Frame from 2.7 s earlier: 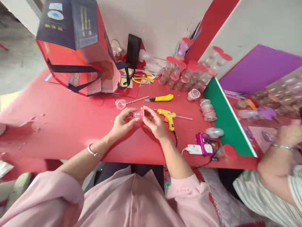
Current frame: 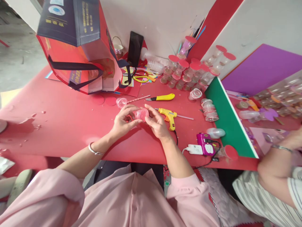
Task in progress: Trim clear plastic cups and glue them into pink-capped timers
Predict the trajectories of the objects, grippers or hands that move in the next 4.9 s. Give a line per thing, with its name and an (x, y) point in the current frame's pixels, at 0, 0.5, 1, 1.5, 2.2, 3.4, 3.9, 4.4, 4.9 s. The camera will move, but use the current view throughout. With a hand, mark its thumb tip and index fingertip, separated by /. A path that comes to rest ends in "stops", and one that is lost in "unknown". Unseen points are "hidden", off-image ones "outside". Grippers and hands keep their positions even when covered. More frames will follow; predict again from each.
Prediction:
clear plastic cup with pink rim: (142, 114) (141, 114) (140, 115) (139, 117) (139, 117) (138, 118) (137, 118) (139, 120) (140, 121)
left hand: (142, 121)/(139, 110) (142, 121)/(139, 110) (141, 120)/(137, 112) (139, 120)/(137, 113) (142, 121)/(139, 112) (139, 121)/(137, 114) (141, 121)/(139, 114) (141, 121)/(138, 113) (117, 100)/(118, 100)
right hand: (146, 117)/(145, 106) (146, 118)/(145, 106) (156, 109)/(156, 106) (155, 110)/(151, 111) (148, 116)/(146, 114) (148, 115)/(151, 122) (149, 114)/(152, 123) (148, 114)/(152, 123) (164, 110)/(164, 119)

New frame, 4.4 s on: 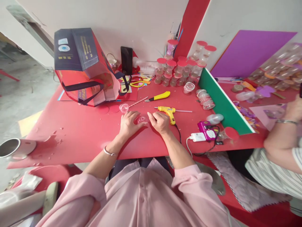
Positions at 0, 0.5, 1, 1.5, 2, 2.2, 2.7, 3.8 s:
clear plastic cup with pink rim: (142, 120) (142, 121) (138, 122) (140, 121) (142, 120) (135, 112) stops
clear plastic cup with pink rim: (124, 108) (122, 109) (128, 115) (141, 120) (153, 127) (145, 114) stops
yellow utility knife: (159, 96) (159, 96) (159, 96) (159, 96) (159, 96) (159, 96) (157, 97) (174, 109)
yellow hot glue gun: (168, 112) (168, 112) (168, 112) (168, 112) (168, 112) (168, 112) (168, 112) (168, 104)
left hand: (144, 121)/(139, 115) (119, 107)/(120, 107) (134, 117)/(132, 117) (141, 121)/(141, 116) (154, 125)/(155, 125) (148, 113)/(146, 113) (141, 109)/(145, 110) (142, 111)/(146, 111)
right hand: (149, 114)/(153, 121) (161, 107)/(163, 115) (126, 125)/(128, 108) (141, 123)/(139, 110) (168, 117)/(176, 115) (164, 119)/(173, 117) (165, 97)/(160, 91) (174, 113)/(177, 111)

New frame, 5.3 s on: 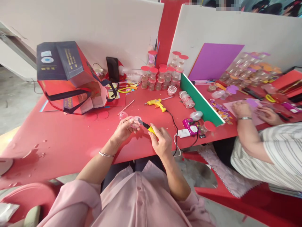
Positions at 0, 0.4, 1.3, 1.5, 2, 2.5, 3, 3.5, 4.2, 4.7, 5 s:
clear plastic cup with pink rim: (136, 122) (131, 141) (133, 144) (134, 146) (130, 144) (130, 146) (131, 149) (130, 145) (128, 138) (120, 140) (124, 139)
yellow utility knife: (151, 129) (158, 138) (154, 161) (154, 164) (154, 172) (154, 167) (155, 166) (154, 165) (148, 147) (165, 140) (149, 150)
left hand: (134, 119)/(139, 120) (127, 136)/(136, 134) (131, 146)/(135, 133) (131, 147)/(136, 134) (127, 146)/(132, 134) (128, 149)/(130, 136) (128, 152)/(132, 140) (127, 147)/(129, 145) (128, 141)/(130, 141) (120, 143)/(123, 141) (124, 142)/(126, 140)
right hand: (151, 132)/(151, 124) (157, 141)/(157, 133) (156, 160)/(154, 148) (157, 160)/(150, 155) (158, 161)/(154, 173) (156, 163)/(153, 152) (157, 162)/(156, 152) (154, 160)/(154, 150) (150, 149)/(148, 139) (163, 142)/(164, 133) (149, 151)/(148, 141)

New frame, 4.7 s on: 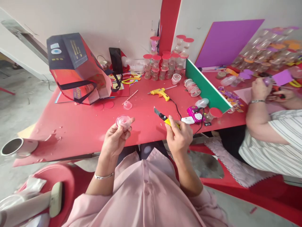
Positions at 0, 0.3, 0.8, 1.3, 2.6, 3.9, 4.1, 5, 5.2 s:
clear plastic cup with pink rim: (124, 123) (127, 122) (127, 117) (132, 117) (126, 107) (125, 108) (125, 108) (122, 110) (121, 111)
yellow utility knife: (166, 120) (150, 129) (151, 128) (152, 127) (145, 115) (145, 117) (144, 117) (141, 119) (146, 115)
left hand: (124, 125)/(127, 124) (127, 124)/(129, 124) (129, 119)/(129, 120) (133, 120)/(134, 119) (125, 108)/(128, 112) (126, 111)/(126, 114) (127, 112)/(126, 114) (128, 113)/(126, 115) (127, 114)/(125, 117)
right hand: (165, 126)/(166, 117) (151, 134)/(151, 125) (152, 131)/(150, 124) (153, 131)/(151, 123) (148, 120)/(145, 110) (146, 121)/(144, 113) (145, 122)/(143, 113) (143, 124)/(141, 114) (148, 120)/(147, 111)

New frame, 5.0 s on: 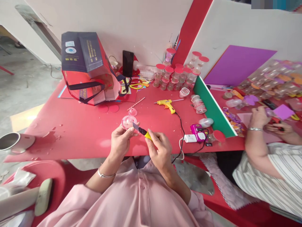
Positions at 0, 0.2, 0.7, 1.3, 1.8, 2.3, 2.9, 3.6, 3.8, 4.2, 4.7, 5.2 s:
clear plastic cup with pink rim: (129, 123) (128, 124) (128, 123) (129, 123) (130, 125) (131, 125) (132, 125) (135, 129) (136, 129) (137, 129) (136, 128) (133, 125)
yellow utility knife: (147, 134) (152, 131) (148, 135) (148, 135) (153, 133) (152, 133) (153, 136) stops
left hand: (136, 128)/(133, 127) (134, 129)/(131, 130) (133, 129)/(130, 131) (133, 128)/(130, 131) (134, 130)/(130, 133) (134, 130)/(129, 135) (134, 127)/(133, 127) (133, 128)/(133, 135) (134, 129)/(132, 137) (136, 129)/(133, 136) (136, 130)/(133, 136) (134, 128)/(132, 131)
right hand: (148, 140)/(148, 130) (153, 136)/(154, 127) (150, 139)/(149, 130) (149, 140)/(148, 130) (153, 139)/(152, 129) (154, 139)/(153, 130) (153, 141)/(151, 128) (151, 141)/(144, 132) (153, 140)/(146, 131) stops

